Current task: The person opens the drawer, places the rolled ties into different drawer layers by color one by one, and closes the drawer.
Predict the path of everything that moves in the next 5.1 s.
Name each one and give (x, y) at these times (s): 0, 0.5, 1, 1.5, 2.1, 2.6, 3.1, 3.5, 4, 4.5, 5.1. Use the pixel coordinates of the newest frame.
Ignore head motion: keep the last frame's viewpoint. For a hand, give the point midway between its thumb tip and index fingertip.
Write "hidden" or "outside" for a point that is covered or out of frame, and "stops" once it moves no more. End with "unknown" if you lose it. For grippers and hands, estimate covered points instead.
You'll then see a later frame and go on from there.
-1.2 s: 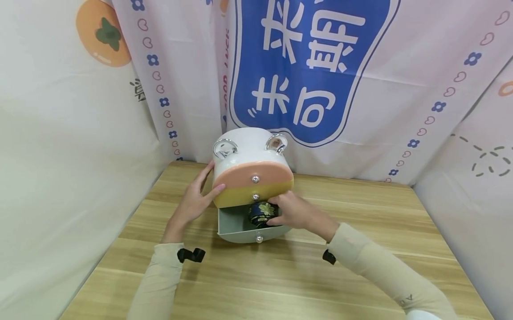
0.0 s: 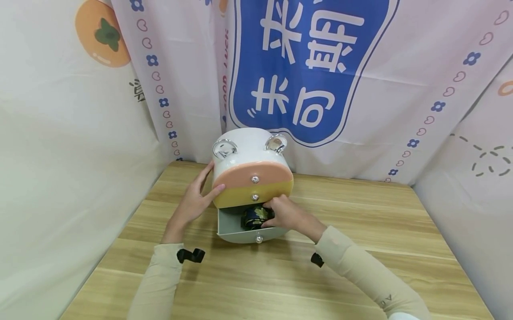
gray-green drawer: (252, 230) (252, 230) (252, 230) (252, 230) (252, 230) (252, 230) (254, 230) (255, 228) (254, 223) (253, 219) (251, 212)
right hand: (256, 221) (261, 218) (267, 224) (267, 238) (259, 247) (251, 248) (251, 246) (251, 243) (251, 239) (250, 232) (247, 222)

